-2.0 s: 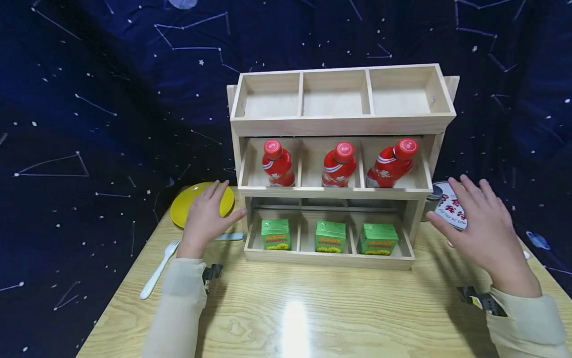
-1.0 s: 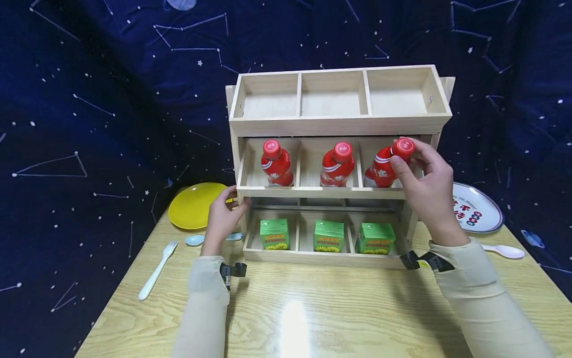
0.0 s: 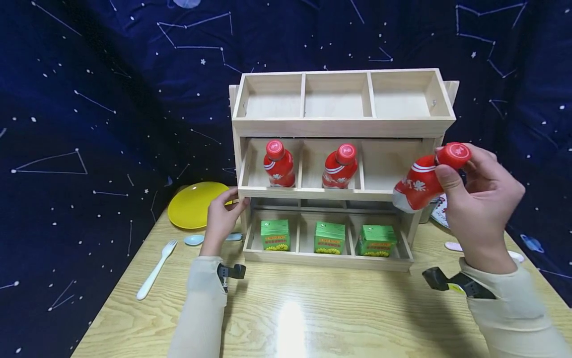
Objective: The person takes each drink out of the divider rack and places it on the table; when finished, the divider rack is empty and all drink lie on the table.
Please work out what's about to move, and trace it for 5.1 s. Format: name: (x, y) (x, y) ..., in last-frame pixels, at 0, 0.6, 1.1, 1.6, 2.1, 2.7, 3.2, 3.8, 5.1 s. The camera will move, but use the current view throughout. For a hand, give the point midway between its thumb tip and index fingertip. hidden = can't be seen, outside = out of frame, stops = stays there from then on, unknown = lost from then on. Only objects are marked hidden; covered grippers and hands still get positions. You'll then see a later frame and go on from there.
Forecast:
red drink bottle: (428, 179) (454, 222) (435, 225) stops
red drink bottle: (341, 167) (341, 167) (341, 167) (341, 167) (341, 167) (341, 167) (341, 167) (338, 168) (392, 241)
right hand: (447, 152) (474, 194) (449, 204) (445, 209) (459, 199) (413, 182) (361, 162) (345, 155) (410, 218)

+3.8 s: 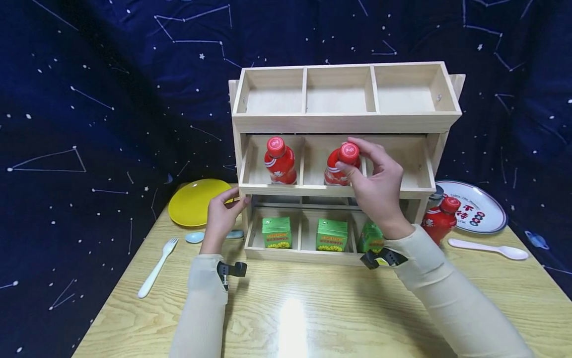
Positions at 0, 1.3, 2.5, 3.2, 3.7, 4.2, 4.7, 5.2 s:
red drink bottle: (341, 165) (398, 241) (465, 244) (474, 249) stops
right hand: (348, 152) (415, 216) (487, 219) (487, 217) (426, 210) (361, 180) (296, 154) (276, 149)

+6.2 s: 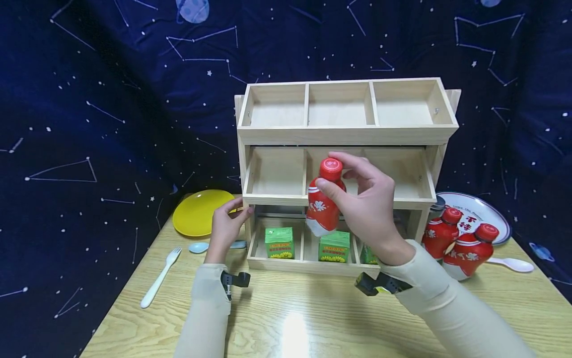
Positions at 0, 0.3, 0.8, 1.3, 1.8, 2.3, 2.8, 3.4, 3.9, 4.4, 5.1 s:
red drink bottle: (324, 199) (353, 221) (418, 257) (476, 277) (500, 273) (499, 268) stops
green drink carton: (369, 255) (369, 255) (369, 255) (369, 255) (369, 255) (369, 255) (369, 255) (369, 255) (369, 255) (382, 246) (388, 244)
right hand: (330, 168) (364, 190) (436, 229) (498, 248) (523, 244) (520, 244) (542, 237) (466, 238) (400, 236) (387, 241) (395, 239)

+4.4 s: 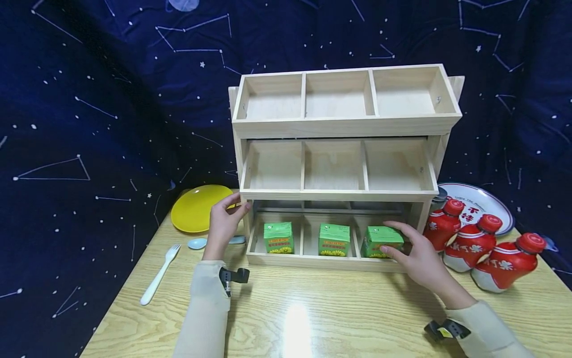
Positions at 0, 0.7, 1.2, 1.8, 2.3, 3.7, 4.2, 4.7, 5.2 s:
green drink carton: (382, 243) (389, 241) (424, 247) (452, 259) (444, 265) stops
green drink carton: (334, 240) (334, 240) (334, 240) (334, 240) (334, 240) (334, 240) (334, 240) (334, 240) (349, 238)
right hand: (387, 235) (396, 233) (432, 237) (463, 246) (456, 252) (386, 243) (349, 235) (341, 235) (357, 231)

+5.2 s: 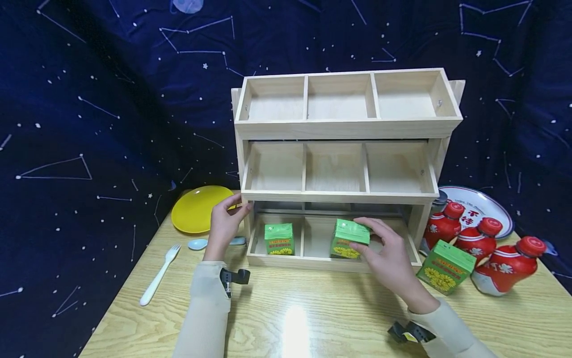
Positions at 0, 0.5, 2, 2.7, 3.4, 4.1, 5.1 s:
green drink carton: (349, 240) (385, 257) (494, 293) stops
green drink carton: (279, 240) (279, 240) (279, 240) (279, 240) (279, 240) (279, 239) (294, 236)
right hand: (358, 233) (393, 249) (508, 280) (500, 273) (354, 265) (286, 236) (294, 228)

